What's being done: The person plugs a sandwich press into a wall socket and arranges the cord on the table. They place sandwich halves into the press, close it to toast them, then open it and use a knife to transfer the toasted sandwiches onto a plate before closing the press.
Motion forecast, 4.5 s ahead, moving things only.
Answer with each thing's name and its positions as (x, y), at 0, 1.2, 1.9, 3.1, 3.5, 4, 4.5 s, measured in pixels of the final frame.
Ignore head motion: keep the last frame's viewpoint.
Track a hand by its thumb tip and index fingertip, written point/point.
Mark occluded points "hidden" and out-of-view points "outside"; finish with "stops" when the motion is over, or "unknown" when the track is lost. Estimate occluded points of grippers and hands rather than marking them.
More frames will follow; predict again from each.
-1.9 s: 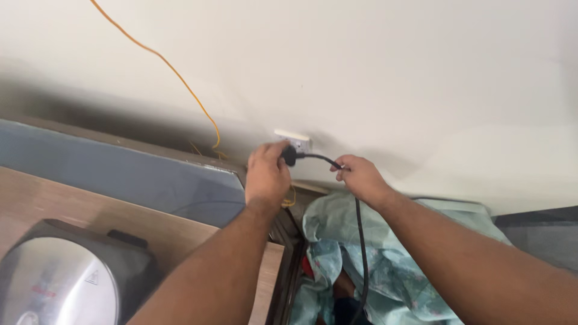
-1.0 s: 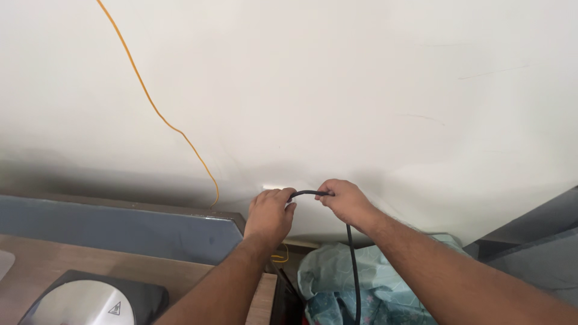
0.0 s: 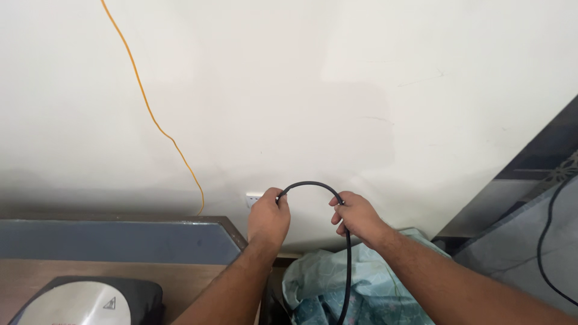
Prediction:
black power cord with plug and red tape: (348, 237) (337, 253) (283, 192) (303, 255) (303, 260) (318, 208) (280, 224)
left hand: (284, 197)/(282, 198) (268, 209)/(269, 206) (302, 206)/(301, 199) (353, 214)/(367, 226) (352, 237)/(349, 217) (319, 239)/(311, 232) (273, 258)/(272, 249)
right hand: (338, 208)/(331, 206) (332, 226)/(328, 218) (334, 226)/(323, 236) (326, 220)/(338, 191) (330, 225)/(328, 236) (344, 220)/(340, 235) (338, 228)/(333, 246)

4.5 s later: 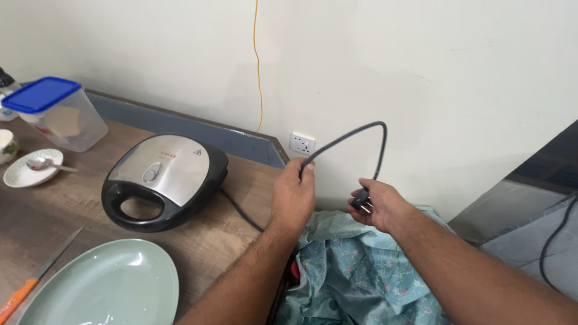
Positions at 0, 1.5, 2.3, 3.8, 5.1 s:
black power cord with plug and red tape: (318, 153) (292, 155) (283, 191) (261, 168) (250, 136)
left hand: (310, 163)/(310, 160) (305, 199)/(290, 160) (291, 201)/(289, 174) (264, 185)/(254, 174) (252, 188)/(230, 148)
right hand: (364, 179)/(355, 194) (329, 177)/(317, 189) (296, 154)/(288, 179) (287, 160)/(282, 151) (278, 137)/(279, 126)

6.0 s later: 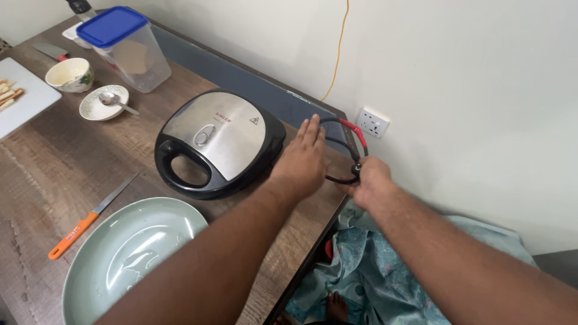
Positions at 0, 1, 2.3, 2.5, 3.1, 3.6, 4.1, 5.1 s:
black power cord with plug and red tape: (354, 129) (347, 120) (332, 98) (321, 87) (373, 129) (394, 149) (381, 140) (388, 140)
left hand: (328, 160)/(320, 126) (310, 169)/(321, 138) (328, 174)/(327, 145) (316, 169)/(323, 136) (322, 207)/(335, 182) (315, 215)/(329, 186) (324, 220)/(319, 186) (319, 232)/(306, 195)
right hand: (361, 160)/(347, 161) (354, 167)/(365, 150) (354, 154)/(364, 137) (332, 157)/(339, 130) (387, 114)/(362, 123) (394, 128)/(387, 108) (374, 143)/(379, 137) (320, 149)/(324, 144)

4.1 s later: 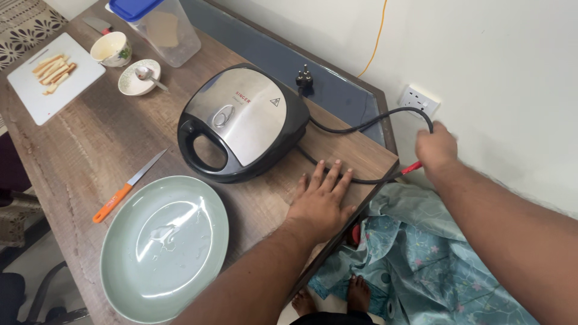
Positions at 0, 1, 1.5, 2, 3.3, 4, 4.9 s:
black power cord with plug and red tape: (428, 122) (436, 123) (449, 117) (455, 120) stops
left hand: (352, 207)/(349, 170) (345, 219)/(335, 178) (346, 217)/(337, 175) (340, 215)/(334, 180) (322, 142)/(314, 129) (307, 148)/(311, 138) (319, 200)/(328, 185)
right hand: (420, 124)/(427, 116) (355, 128)/(360, 123) (367, 120)/(375, 117) (371, 123)/(376, 108) (350, 105)/(350, 109) (346, 121)/(344, 121) (366, 171)/(365, 171)

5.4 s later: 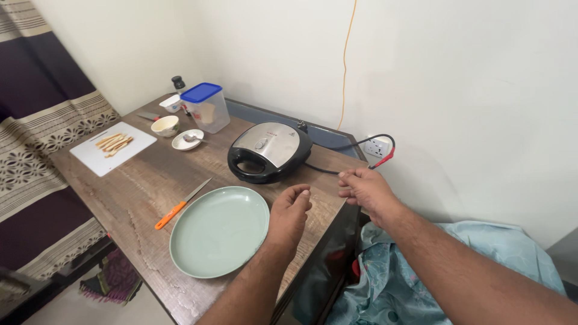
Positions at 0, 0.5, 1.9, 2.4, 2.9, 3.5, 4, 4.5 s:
left hand: (307, 193)/(310, 188) (311, 189)/(316, 183) (332, 204)/(337, 211) (293, 201)/(304, 203) (274, 201)/(283, 203) (263, 207)/(273, 206) (250, 215)/(259, 214) (248, 199)/(263, 202)
right hand: (343, 173)/(341, 178) (357, 176)/(355, 178) (410, 225)/(408, 226) (402, 220)/(398, 222) (380, 216)/(378, 216) (363, 220)/(361, 216) (358, 245)/(358, 239) (349, 207)/(346, 205)

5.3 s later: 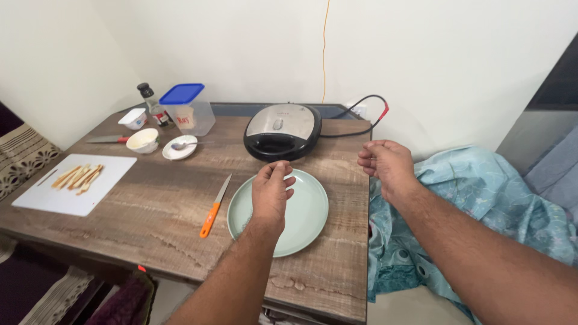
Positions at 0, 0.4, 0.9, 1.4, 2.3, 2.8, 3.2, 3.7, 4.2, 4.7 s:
left hand: (281, 164)/(287, 165) (287, 160)/(288, 156) (293, 163)/(292, 164) (296, 165)/(297, 165) (275, 154)/(277, 155) (278, 148)/(278, 146) (269, 140)/(270, 140) (272, 148)/(275, 148) (270, 149)/(274, 148) (262, 137)/(265, 139)
right hand: (370, 144)/(366, 146) (376, 142)/(370, 143) (365, 159)/(368, 152) (354, 144)/(352, 142) (354, 138)/(361, 154) (345, 150)/(346, 148) (331, 147)/(334, 149) (343, 157)/(354, 145) (341, 146)/(344, 143) (337, 131)/(336, 132)

